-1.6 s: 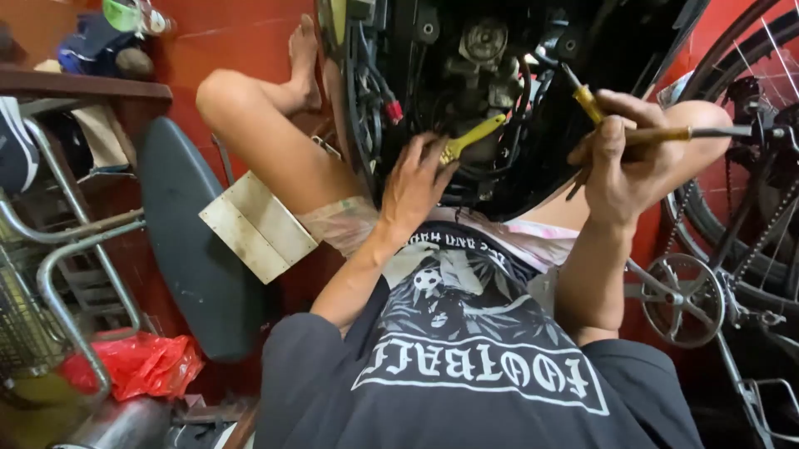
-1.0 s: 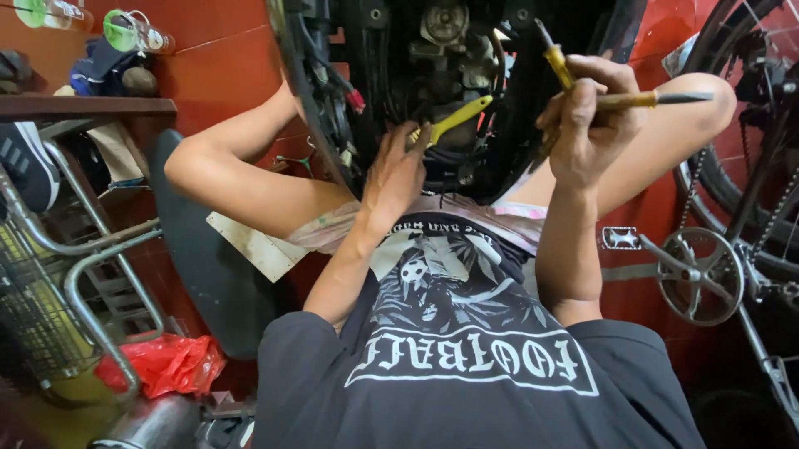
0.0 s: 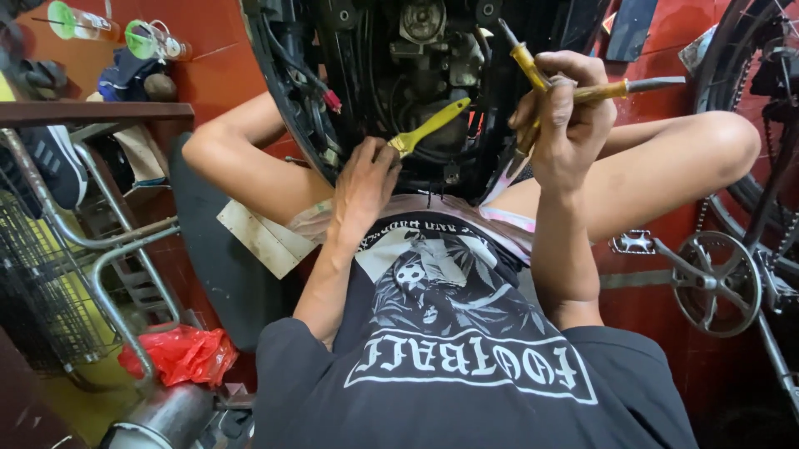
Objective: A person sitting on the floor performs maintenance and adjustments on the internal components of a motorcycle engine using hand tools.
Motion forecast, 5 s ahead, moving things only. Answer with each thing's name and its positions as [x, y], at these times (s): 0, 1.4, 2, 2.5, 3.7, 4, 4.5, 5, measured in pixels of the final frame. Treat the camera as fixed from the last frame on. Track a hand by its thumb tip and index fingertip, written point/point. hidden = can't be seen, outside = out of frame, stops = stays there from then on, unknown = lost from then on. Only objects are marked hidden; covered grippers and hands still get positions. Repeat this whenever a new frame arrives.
yellow-handled brush: [428, 127] [406, 100] [408, 95] [418, 95] [400, 119] [405, 130] [394, 138] [400, 139]
yellow three-way Y-shaped screwdriver: [553, 96] [446, 93] [481, 98] [519, 100] [506, 93] [511, 106] [521, 112] [525, 101]
left hand: [396, 166]/[390, 153] [410, 166]/[413, 139] [424, 167]/[427, 145] [403, 149]/[408, 143] [407, 165]/[392, 151] [404, 154]/[398, 135] [396, 147]/[390, 122] [403, 146]/[390, 118]
right hand: [562, 83]/[544, 64] [427, 110]/[446, 116] [468, 86]/[484, 82] [530, 97]/[564, 64] [502, 83]/[509, 71] [509, 95]/[513, 82] [520, 88]/[522, 80] [530, 84]/[529, 80]

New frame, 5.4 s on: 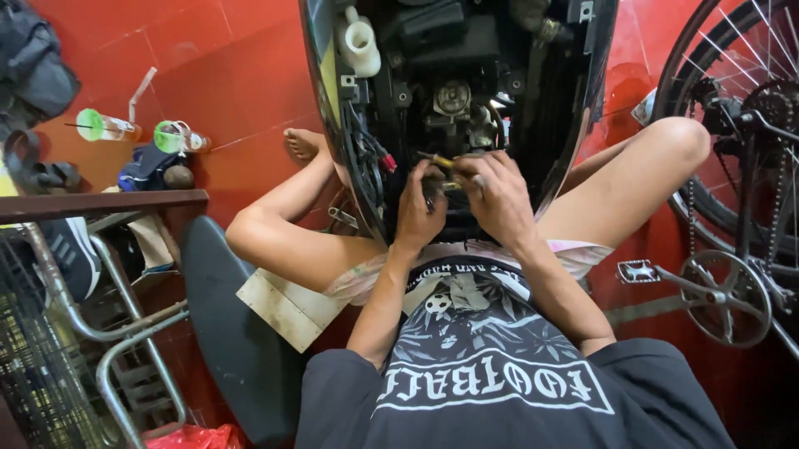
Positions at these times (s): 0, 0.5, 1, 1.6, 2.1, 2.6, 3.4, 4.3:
yellow three-way Y-shaped screwdriver: [464, 172] [443, 174] [479, 120] [449, 100] [448, 76] [460, 102] [425, 41] [424, 32]
left hand: [438, 190]/[431, 160] [446, 186]/[430, 139] [444, 177]/[452, 148] [440, 171]/[452, 154] [441, 174]/[451, 152] [440, 166]/[446, 152] [451, 166]/[454, 149] [376, 116]/[304, 85]
right hand: [460, 171]/[454, 164] [438, 177]/[435, 163] [474, 117]/[468, 107] [444, 91]/[447, 78] [440, 52]/[439, 53] [453, 87]/[452, 53] [416, 50]/[452, 45] [417, 47]/[442, 32]

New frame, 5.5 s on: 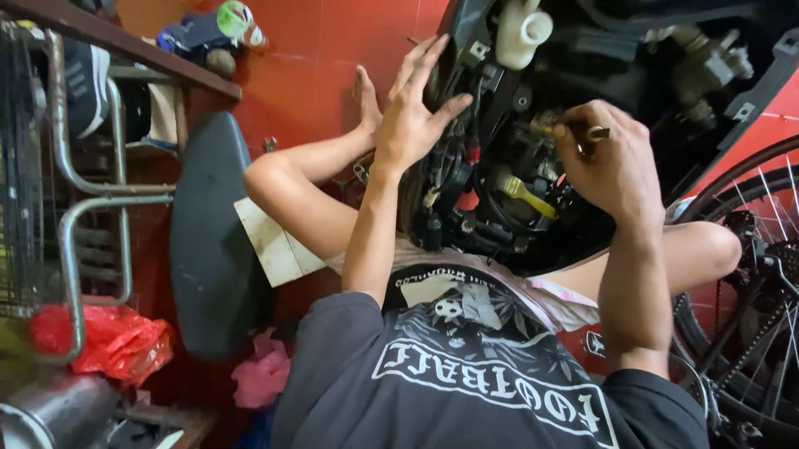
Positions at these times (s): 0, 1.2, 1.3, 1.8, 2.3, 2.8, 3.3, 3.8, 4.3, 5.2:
yellow three-way Y-shaped screwdriver: [582, 132] [495, 190] [500, 196] [495, 213] [502, 202] [497, 208] [497, 208] [481, 165] [481, 181] [485, 177]
left hand: [468, 98]/[443, 39] [400, 219]/[383, 202] [386, 219]/[369, 200] [403, 213]/[389, 192] [395, 206]/[386, 195] [398, 200]/[384, 179] [404, 206]/[387, 176] [407, 210]/[384, 175] [438, 213]/[423, 196] [453, 200]/[437, 188]
right hand: [563, 126]/[569, 123] [481, 191]/[477, 183] [480, 195]/[479, 189] [473, 209]/[478, 205] [484, 202]/[482, 192] [476, 204]/[488, 209] [471, 199]/[488, 209] [458, 145]/[470, 145] [464, 146]/[473, 155] [470, 152]/[473, 156]

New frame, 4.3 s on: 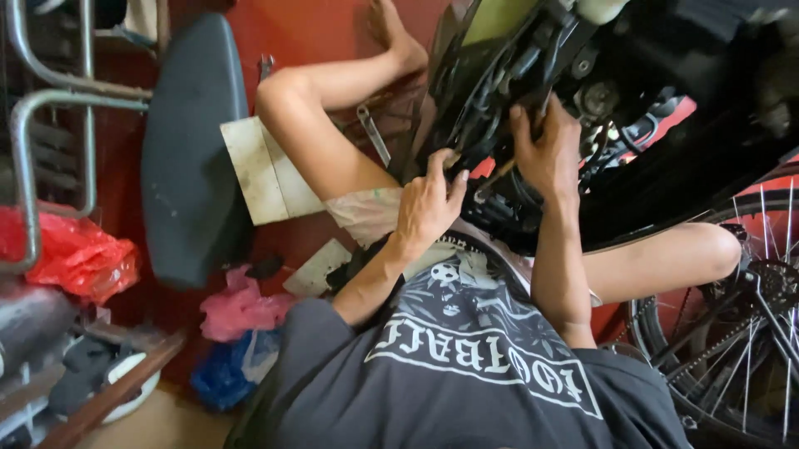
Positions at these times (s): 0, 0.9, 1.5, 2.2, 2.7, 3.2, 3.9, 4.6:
yellow three-way Y-shaped screwdriver: [527, 147] [529, 143] [513, 172] [477, 174] [474, 168] [481, 177] [517, 168] [628, 143]
left hand: [467, 174]/[452, 152] [481, 163]/[465, 146] [456, 170]/[457, 142] [424, 184]/[435, 174] [456, 213]/[430, 202] [423, 200]/[421, 188] [441, 213]/[425, 219] [503, 205]/[509, 193]
right hand: [518, 104]/[524, 115] [521, 112]/[522, 117] [495, 148]/[504, 155] [453, 170]/[480, 167] [459, 160]/[475, 164] [461, 163]/[482, 165] [488, 153]/[507, 159] [653, 132]/[640, 127]

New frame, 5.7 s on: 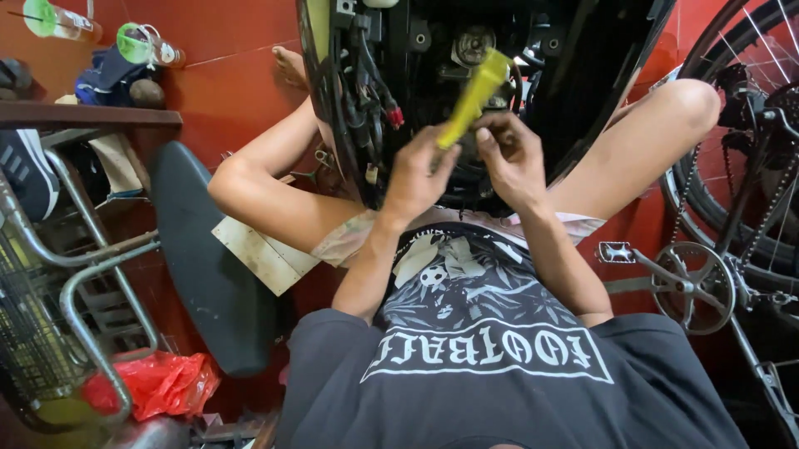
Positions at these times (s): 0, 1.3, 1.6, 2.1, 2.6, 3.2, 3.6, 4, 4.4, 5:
yellow-handled brush: [472, 100] [478, 119] [467, 112] [499, 113] [493, 118] [501, 80] [497, 93] [517, 72] [496, 54] [478, 41]
yellow three-way Y-shaped screwdriver: [502, 137] [457, 135] [449, 132] [495, 134] [495, 136] hidden hidden hidden hidden hidden
left hand: [464, 148]/[464, 131] [445, 107]/[431, 78] [448, 108]/[432, 75] [447, 72]/[448, 60] [445, 75]/[450, 58] [447, 84]/[436, 54] stops
right hand: [480, 129]/[474, 123] [458, 104]/[463, 102] [447, 98]/[451, 86] [489, 100]/[493, 77] [481, 104]/[483, 89] [482, 57]/[490, 27] [475, 76]/[474, 77] [498, 45]/[498, 32] [481, 37]/[489, 30] [451, 20]/[451, 32]

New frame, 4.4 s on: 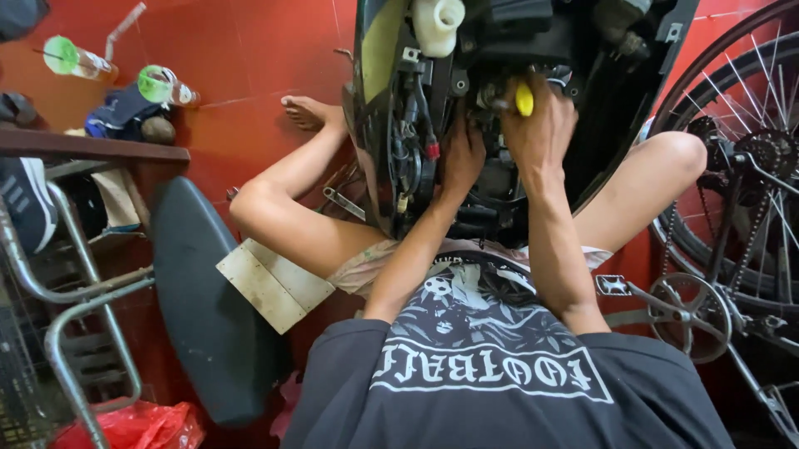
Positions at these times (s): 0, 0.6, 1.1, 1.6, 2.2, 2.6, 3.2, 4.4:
yellow-handled brush: [523, 99] [510, 87] [506, 96] [505, 107] [495, 109] [525, 116] [518, 115] [506, 131]
right hand: [516, 83]/[522, 78] [493, 69]/[490, 79] [505, 78]/[509, 85] [508, 83]/[512, 71] [494, 122]/[509, 66] [517, 103]/[524, 92] [513, 104]/[518, 88] [491, 122]/[498, 114]

